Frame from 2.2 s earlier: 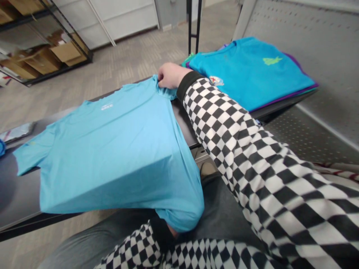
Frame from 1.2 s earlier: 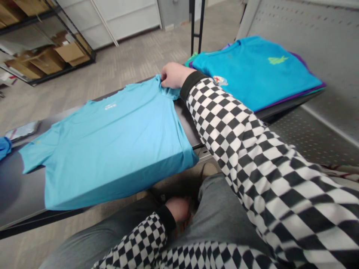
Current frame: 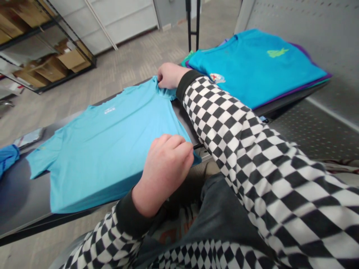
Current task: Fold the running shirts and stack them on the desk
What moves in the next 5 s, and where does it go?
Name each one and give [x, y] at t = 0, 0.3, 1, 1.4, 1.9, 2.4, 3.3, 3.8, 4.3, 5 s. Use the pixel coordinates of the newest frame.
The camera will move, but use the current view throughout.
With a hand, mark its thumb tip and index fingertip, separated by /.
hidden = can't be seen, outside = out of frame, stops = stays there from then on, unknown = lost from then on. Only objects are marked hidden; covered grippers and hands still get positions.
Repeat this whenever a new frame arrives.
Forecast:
light blue running shirt: [118, 149] [118, 150] [121, 150] [129, 146] [141, 144] [146, 143] [150, 141] [151, 144] [150, 146] [148, 148]
left hand: [189, 149]/[190, 154] [193, 147]/[194, 147] [183, 159]/[178, 130] [77, 142]/[75, 132] [61, 151]/[60, 146] [100, 109]/[102, 104] [126, 94]/[129, 88] [135, 89]/[134, 88] [147, 91]/[142, 83] [156, 91]/[151, 81]
right hand: [162, 86]/[160, 84] [162, 86]/[161, 83] [161, 85]/[164, 82] [157, 79]/[160, 79] [166, 84]/[167, 82] [147, 87]/[145, 85] [153, 80]/[153, 77] [169, 82]/[170, 81] unknown

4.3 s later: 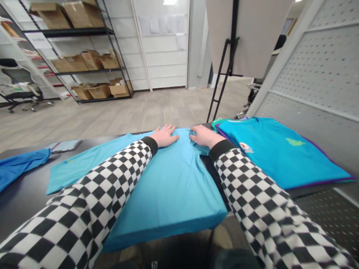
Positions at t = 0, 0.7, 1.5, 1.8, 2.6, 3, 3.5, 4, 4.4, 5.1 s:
light blue running shirt: [163, 185] [161, 189] [150, 181] [154, 178] [160, 181] [155, 176] [148, 191] [148, 191] [148, 191] [151, 196]
left hand: [179, 136]/[175, 127] [188, 139]/[183, 129] [167, 175]/[170, 154] [100, 155]/[99, 147] [130, 140]/[128, 134] [99, 167]/[103, 150] [38, 268]/[47, 259] [68, 257]/[81, 244] [103, 253]/[110, 226] [80, 257]/[84, 247]

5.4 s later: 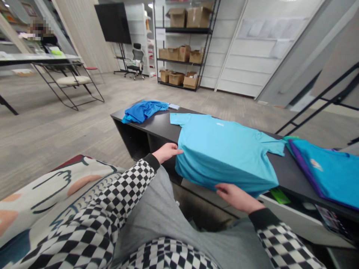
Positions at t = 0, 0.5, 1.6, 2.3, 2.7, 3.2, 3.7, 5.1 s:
light blue running shirt: [223, 151] [221, 152] [220, 150] [220, 150] [220, 151] [220, 151] [214, 152] [207, 154]
left hand: [184, 152]/[177, 153] [182, 153]/[178, 150] [174, 151]/[172, 150] [178, 156]/[174, 155] [176, 157]/[169, 157] [173, 152]/[173, 152] [198, 122]/[197, 119] unknown
right hand: [217, 190]/[213, 188] [220, 151]/[217, 151] [219, 151]/[217, 152] [219, 151]/[217, 152] [219, 151]/[217, 152] [223, 149]/[221, 148] [272, 139]/[269, 136] [286, 147]/[284, 146]

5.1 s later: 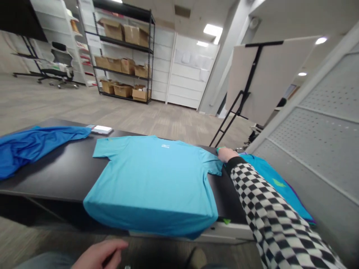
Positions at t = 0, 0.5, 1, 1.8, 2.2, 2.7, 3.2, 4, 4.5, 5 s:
light blue running shirt: [157, 182] [164, 182] [159, 184] [151, 176] [147, 174] [147, 179] [145, 175] [145, 173] [152, 177] [144, 176]
right hand: [220, 158]/[219, 157] [199, 138]/[199, 140] [145, 138]/[149, 140] [173, 154]/[172, 147] [172, 153]/[171, 147] [171, 153]/[171, 147] [171, 153]/[171, 146] [171, 153]/[171, 147] [172, 150]/[171, 145] [181, 142]/[180, 140]

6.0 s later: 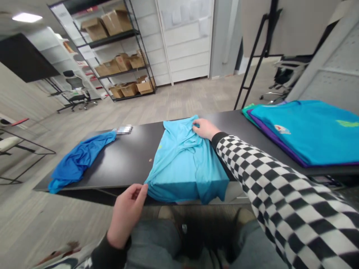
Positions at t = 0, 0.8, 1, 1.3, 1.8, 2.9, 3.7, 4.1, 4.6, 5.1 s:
left hand: [146, 183]/[145, 192] [169, 200]/[171, 199] [161, 196]/[162, 208] [154, 185]/[158, 189] [167, 190]/[167, 190] [174, 199]/[172, 199] [178, 197]/[176, 195] [174, 197]/[173, 200] [173, 203]/[170, 209] [204, 185]/[201, 191]
right hand: [193, 126]/[192, 125] [162, 188]/[167, 196] [163, 188]/[172, 194] [177, 183]/[175, 184] [184, 181]/[183, 178] [181, 195]/[186, 199] [196, 202]/[195, 203] [187, 191]/[188, 191] [191, 190]/[191, 196] [222, 156]/[219, 163]

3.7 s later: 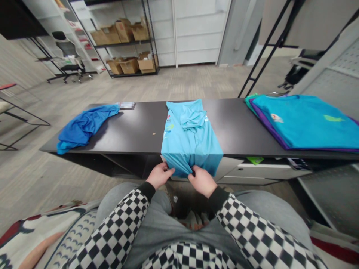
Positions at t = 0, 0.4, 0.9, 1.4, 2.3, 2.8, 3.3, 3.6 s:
left hand: [176, 169]/[174, 168] [172, 170]/[170, 172] [170, 175]/[167, 179] [202, 157]/[198, 163] [197, 156]/[193, 164] [199, 160]/[196, 169] [202, 152]/[198, 158] [198, 135]/[196, 137]
right hand: [191, 174]/[190, 175] [185, 164]/[185, 165] [189, 162]/[188, 167] [222, 132]/[217, 139] [204, 116]/[200, 114] [197, 110]/[199, 111] [199, 103]/[200, 105] [199, 103]/[200, 104]

